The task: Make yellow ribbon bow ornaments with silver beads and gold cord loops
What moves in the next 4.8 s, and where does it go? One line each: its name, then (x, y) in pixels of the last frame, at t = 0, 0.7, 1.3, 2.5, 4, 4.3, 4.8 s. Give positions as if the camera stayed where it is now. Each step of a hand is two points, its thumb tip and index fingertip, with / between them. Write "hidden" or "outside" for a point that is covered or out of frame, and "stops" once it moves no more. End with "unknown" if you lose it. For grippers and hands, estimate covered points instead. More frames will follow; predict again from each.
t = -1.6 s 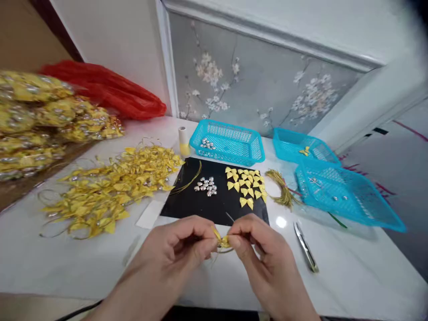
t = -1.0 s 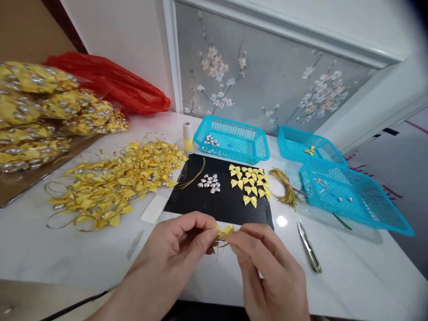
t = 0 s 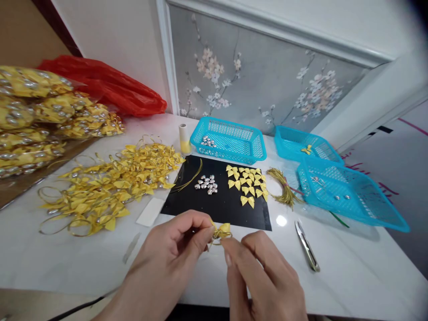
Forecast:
yellow ribbon bow with silver bead and gold loop: (219, 233) (221, 232) (224, 234) (219, 225) (225, 224) (227, 226) (228, 226)
left hand: (215, 225)/(214, 239) (219, 226)/(219, 242) (221, 235)/(227, 240) (216, 221)/(217, 225) (225, 221)/(225, 228) (230, 221)/(230, 229) (229, 222)/(230, 229)
right hand: (234, 256)/(222, 245) (235, 256)/(222, 241) (240, 242)/(224, 229) unknown

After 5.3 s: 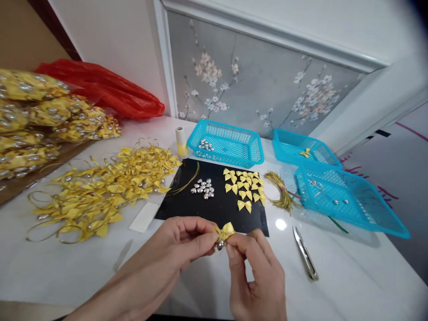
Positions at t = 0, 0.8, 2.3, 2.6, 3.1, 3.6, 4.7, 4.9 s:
yellow ribbon bow with silver bead and gold loop: (223, 235) (224, 237) (224, 239) (225, 240) (223, 239) (225, 242) (208, 222) (211, 226)
left hand: (223, 232)/(225, 235) (226, 237)/(222, 239) (222, 242)/(216, 239) (224, 242)/(219, 241) (222, 242)/(219, 241) (228, 240)/(224, 244) (202, 220)/(204, 238) (210, 227)/(217, 240)
right hand: (237, 247)/(224, 249) (237, 246)/(222, 247) (233, 247)/(222, 258) (233, 246)/(223, 262) (232, 248)/(221, 259) (234, 249)/(224, 263) (261, 249)/(252, 243) (226, 231)/(214, 233)

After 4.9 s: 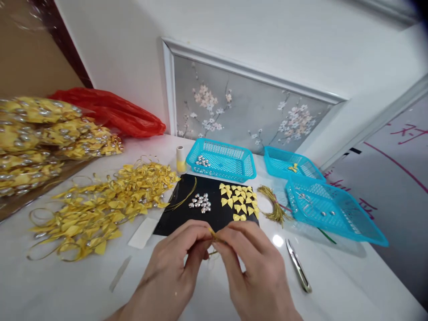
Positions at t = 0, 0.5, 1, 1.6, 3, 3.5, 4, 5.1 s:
yellow ribbon bow with silver bead and gold loop: (213, 235) (194, 216) (225, 239) (223, 239) (218, 233) (216, 229) (216, 227) (210, 232)
left hand: (212, 237)/(219, 248) (183, 218)/(190, 228) (210, 238)/(215, 261) (214, 243)/(219, 238) (211, 237)/(220, 233) (206, 235)/(218, 241) (215, 231)/(216, 240) (213, 227)/(212, 235)

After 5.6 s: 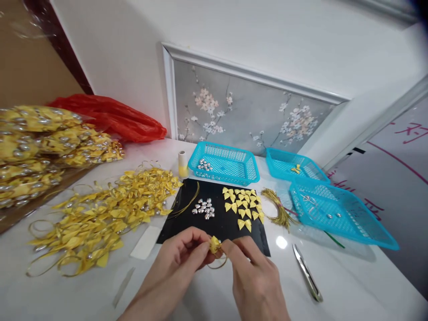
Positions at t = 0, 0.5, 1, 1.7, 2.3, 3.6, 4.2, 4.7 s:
sewing needle with yellow thread: hidden hidden hidden hidden (236, 238) (274, 205) (228, 234) (223, 238)
left hand: (217, 240)/(218, 250) (216, 242)/(217, 248) (216, 247)/(216, 255) (214, 250)/(225, 255) (209, 246)/(214, 255) (212, 257)/(216, 269) (219, 256)/(220, 264) (220, 248)/(220, 255)
right hand: (236, 251)/(218, 247) (234, 256)/(221, 248) (231, 256)/(220, 249) (228, 254)/(217, 250) (245, 246)/(235, 252) (282, 217)/(279, 205) (227, 252)/(220, 262) (238, 252)/(218, 255)

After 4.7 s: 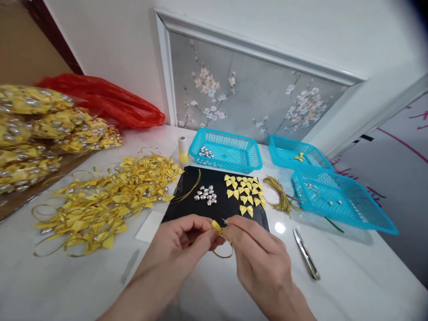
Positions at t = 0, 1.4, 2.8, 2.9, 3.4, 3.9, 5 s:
yellow ribbon bow with silver bead and gold loop: (217, 228) (213, 227) (220, 226) (221, 226) (226, 234) (228, 236) (228, 232)
metal thread snips: (306, 254) (306, 254) (303, 243) (302, 245) (258, 252) (249, 244) (259, 243)
sewing needle with yellow thread: (225, 221) hidden (262, 215) stops
left hand: (222, 231)/(222, 237) (218, 226)/(204, 225) (220, 230)/(221, 222) (221, 230)/(222, 221) (220, 235)/(224, 231) (222, 238)/(227, 239) (225, 238)/(220, 227)
right hand: (240, 235)/(220, 237) (232, 232)/(218, 240) (302, 241)/(305, 235) (303, 245)/(303, 243) (259, 261)/(243, 247) (247, 251)/(234, 239) (259, 253)/(246, 234)

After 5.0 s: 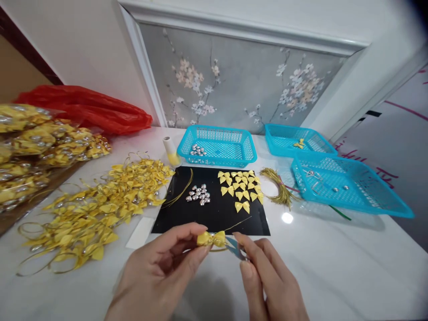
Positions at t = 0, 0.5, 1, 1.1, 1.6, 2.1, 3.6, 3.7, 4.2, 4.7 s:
yellow ribbon bow with silver bead and gold loop: (211, 239) (213, 237) (213, 235) (214, 236) (214, 236) (210, 232) (202, 257) (199, 254) (191, 240) (188, 256)
metal thread snips: (241, 252) (232, 257) (222, 263) (221, 263) (219, 262) (265, 248) (287, 253) stops
left hand: (207, 247)/(203, 234) (204, 242)/(201, 234) (207, 239)/(202, 233) (209, 241)/(203, 235) (209, 242)/(202, 237) (204, 235)/(201, 231) (205, 241)/(213, 239) (198, 236)/(208, 234) (193, 235)/(190, 229) (163, 243)/(183, 239)

